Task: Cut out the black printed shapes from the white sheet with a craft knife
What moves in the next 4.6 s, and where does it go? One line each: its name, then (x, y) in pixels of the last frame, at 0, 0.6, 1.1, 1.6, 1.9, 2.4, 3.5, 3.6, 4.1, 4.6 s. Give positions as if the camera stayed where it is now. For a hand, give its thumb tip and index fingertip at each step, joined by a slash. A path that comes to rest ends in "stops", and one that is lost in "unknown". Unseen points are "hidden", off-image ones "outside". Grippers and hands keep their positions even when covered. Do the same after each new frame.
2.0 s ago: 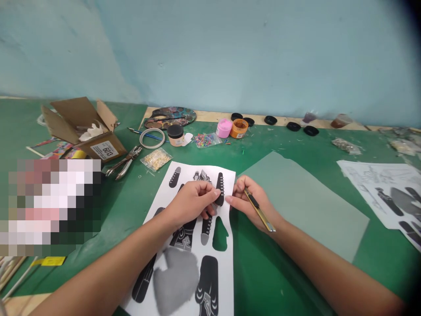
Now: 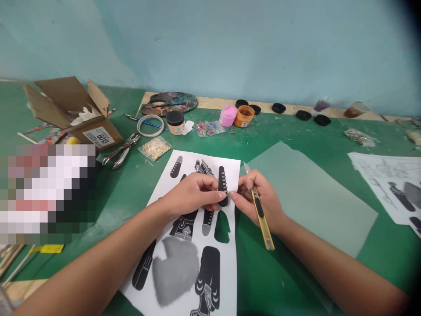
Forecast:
white sheet with black printed shapes: (189, 230) (190, 230) (191, 231) (178, 233) (179, 232) (177, 229) stops
yellow craft knife: (260, 211) (256, 209) (285, 180) (274, 178) (269, 184) (265, 189) (266, 197) (266, 197) (266, 198) (266, 192)
left hand: (229, 195)/(215, 201) (227, 190)/(216, 198) (221, 192)/(222, 181) (223, 215)/(226, 183) (225, 196)/(226, 180) stops
right hand: (231, 194)/(249, 192) (231, 194)/(248, 192) (263, 157)/(241, 166) (241, 175)/(237, 174) (237, 185)/(235, 181) (234, 193)/(234, 195) (236, 197)/(232, 199) (236, 197)/(232, 200) (236, 197)/(234, 200) (234, 193)/(235, 196)

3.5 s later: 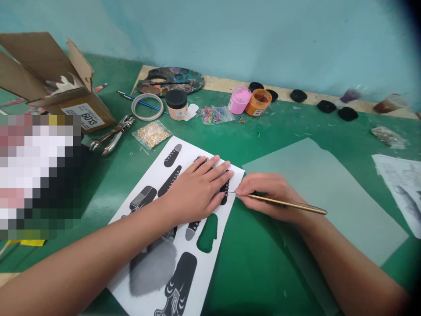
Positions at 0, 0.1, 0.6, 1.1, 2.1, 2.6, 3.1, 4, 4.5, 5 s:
white sheet with black printed shapes: (172, 228) (172, 228) (174, 227) (174, 227) (174, 227) hidden hidden (188, 246) (216, 244) (216, 239)
yellow craft knife: (280, 203) (280, 203) (280, 204) (280, 196) (280, 197) (280, 200) (281, 200) (283, 187) (273, 186) (271, 188)
right hand: (243, 198)/(238, 201) (243, 199)/(238, 201) (243, 198)/(240, 202) (241, 193)/(241, 197) (241, 194)/(241, 200) (242, 196)/(240, 201) (243, 197)/(242, 202) (242, 181)/(242, 181) (237, 179)/(236, 181) (234, 181)/(236, 185)

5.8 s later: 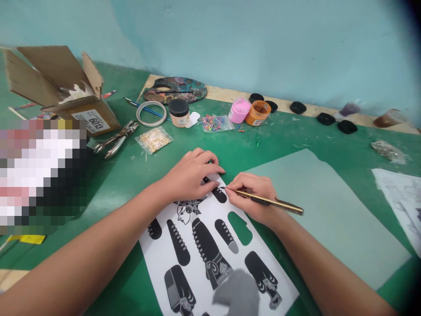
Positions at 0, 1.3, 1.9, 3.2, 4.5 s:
white sheet with black printed shapes: (208, 248) (210, 249) (209, 250) (209, 261) (207, 234)
yellow craft knife: (264, 200) (263, 210) (278, 198) (239, 209) (281, 210)
left hand: (217, 183)/(224, 174) (216, 184)/(224, 174) (218, 183)/(225, 173) (204, 193)/(194, 180) (242, 190)/(227, 198)
right hand: (229, 191)/(230, 197) (229, 195)/(231, 202) (239, 182)/(240, 188) (220, 198)/(230, 194) (245, 186)/(263, 184)

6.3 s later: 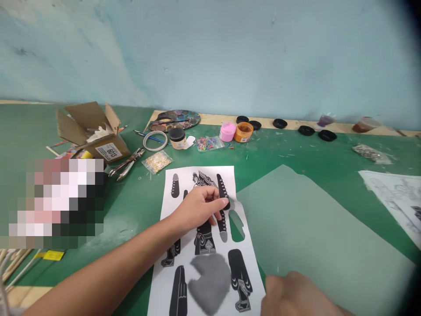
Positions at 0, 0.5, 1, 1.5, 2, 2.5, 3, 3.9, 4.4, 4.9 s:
white sheet with black printed shapes: (204, 239) (202, 240) (196, 244) (183, 247) stops
yellow craft knife: (391, 301) outside (304, 219) (300, 190) (276, 198) (275, 197) (274, 198) (271, 201) stops
translucent plastic sheet: (319, 239) (319, 239) (321, 229) (324, 217) stops
left hand: (228, 201)/(217, 208) (225, 197)/(215, 204) (224, 201)/(215, 207) (221, 209)/(213, 214) (225, 209)/(229, 193) (223, 214)/(226, 188) (223, 213)/(226, 192) (222, 205)/(228, 192) stops

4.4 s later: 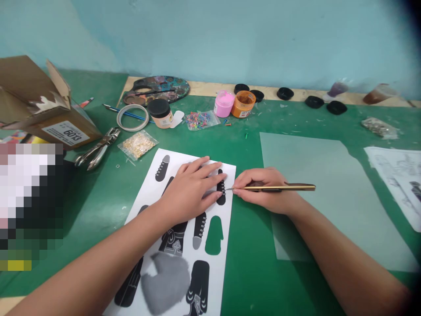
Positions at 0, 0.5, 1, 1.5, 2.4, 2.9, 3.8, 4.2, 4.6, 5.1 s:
white sheet with black printed shapes: (176, 239) (176, 239) (175, 239) (175, 238) (175, 240) (173, 239) (190, 241) (188, 241) (186, 242) (189, 248)
yellow craft knife: (275, 188) (275, 188) (274, 187) (274, 187) (273, 184) (278, 180) (264, 190) (269, 191) (273, 192) (265, 190)
left hand: (219, 193)/(226, 177) (219, 192)/(226, 177) (219, 193)/(226, 177) (218, 193)/(225, 178) (219, 192)/(226, 177) (220, 195)/(227, 174) (207, 181)/(206, 167) unknown
right hand: (236, 191)/(237, 192) (236, 192)/(238, 193) (236, 193)/(236, 195) (236, 191)/(235, 195) (236, 190)/(238, 190) (239, 173)/(239, 170) (228, 183)/(226, 183) (229, 181)/(229, 184) (229, 179)/(233, 179) (223, 182)/(227, 181)

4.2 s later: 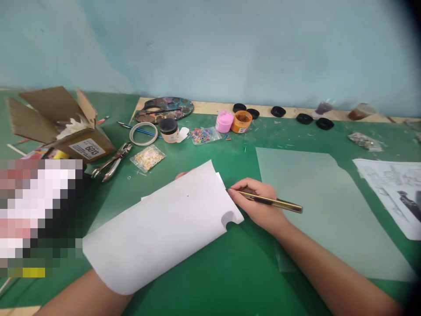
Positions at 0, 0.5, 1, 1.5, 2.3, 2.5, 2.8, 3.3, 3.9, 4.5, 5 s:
white sheet with black printed shapes: (195, 250) (193, 251) (196, 257) (204, 261) stops
yellow craft knife: (268, 201) (272, 202) (264, 200) (262, 207) (259, 209) (259, 210) (258, 210) (258, 210) (258, 213) (257, 218) (257, 218)
right hand: (232, 192)/(231, 194) (231, 190)/(235, 190) (226, 193)/(230, 192) (227, 195)/(227, 200) (226, 196)/(226, 201) (225, 197)/(225, 201) (226, 197)/(226, 202) (225, 197)/(225, 201) (226, 199)/(225, 203) (224, 199)/(226, 206) (224, 199)/(226, 206)

